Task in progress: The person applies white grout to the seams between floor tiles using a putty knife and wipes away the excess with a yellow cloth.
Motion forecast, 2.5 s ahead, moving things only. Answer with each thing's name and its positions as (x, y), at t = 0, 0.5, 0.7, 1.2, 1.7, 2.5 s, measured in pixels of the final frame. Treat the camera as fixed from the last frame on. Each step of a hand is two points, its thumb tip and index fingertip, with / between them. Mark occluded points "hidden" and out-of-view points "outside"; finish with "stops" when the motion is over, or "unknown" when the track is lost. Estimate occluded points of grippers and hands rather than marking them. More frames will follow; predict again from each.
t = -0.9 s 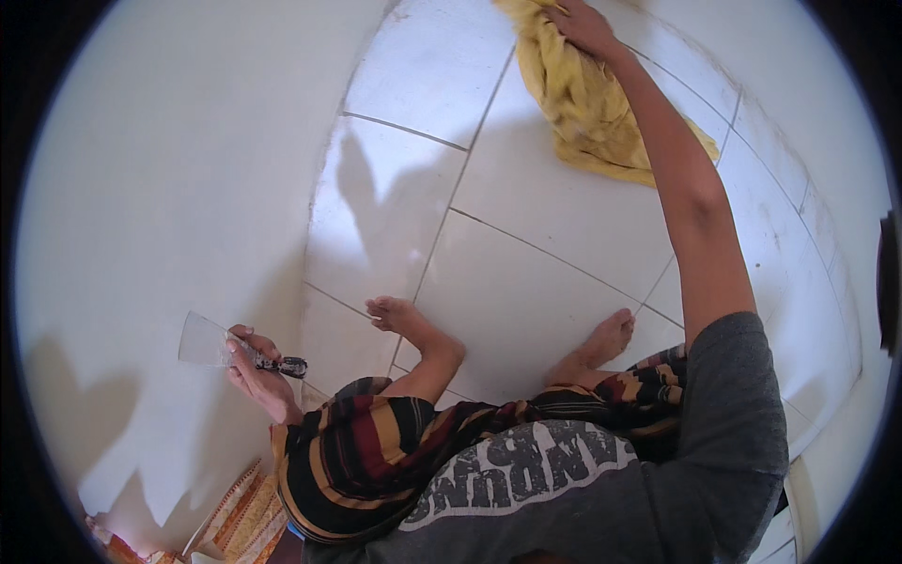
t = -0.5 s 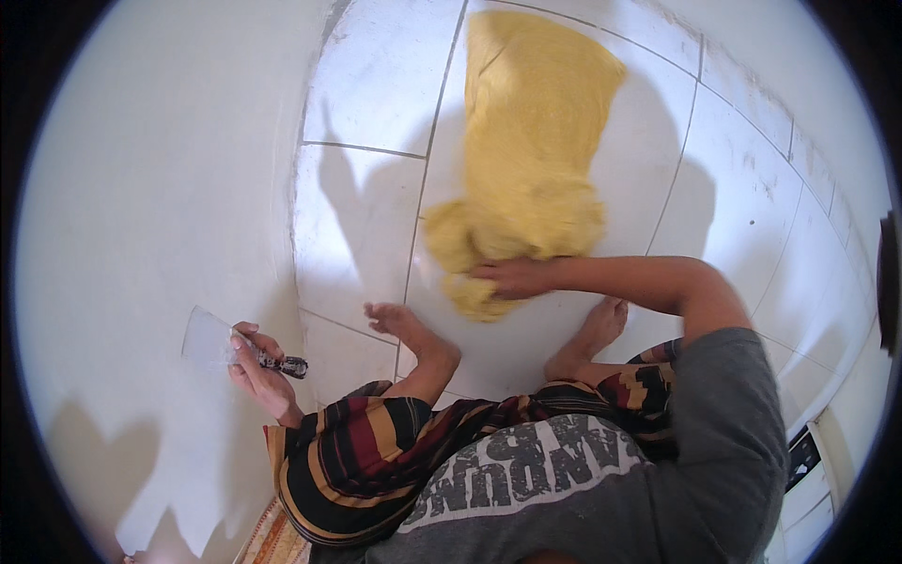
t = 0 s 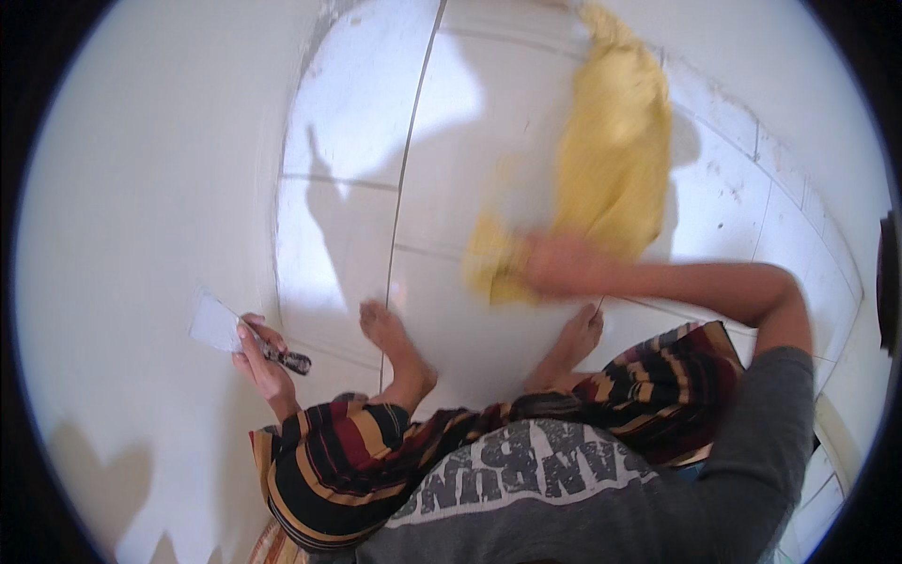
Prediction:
yellow cloth: (603, 169) (596, 86) (570, 119) (568, 146) stops
putty knife with dark handle: (245, 338) (272, 326) (287, 315) (381, 216) (361, 187) (366, 195)
left hand: (237, 325)/(260, 318) (256, 314)/(281, 308) (289, 293)/(313, 285) (377, 226)/(387, 217) (366, 222)/(343, 185) (369, 214)/(353, 183)
right hand: (535, 278)/(521, 256) (507, 92)/(515, 75) (525, 143)/(524, 113) (380, 234)/(371, 206) (370, 209)/(372, 202) (370, 210)/(375, 206)

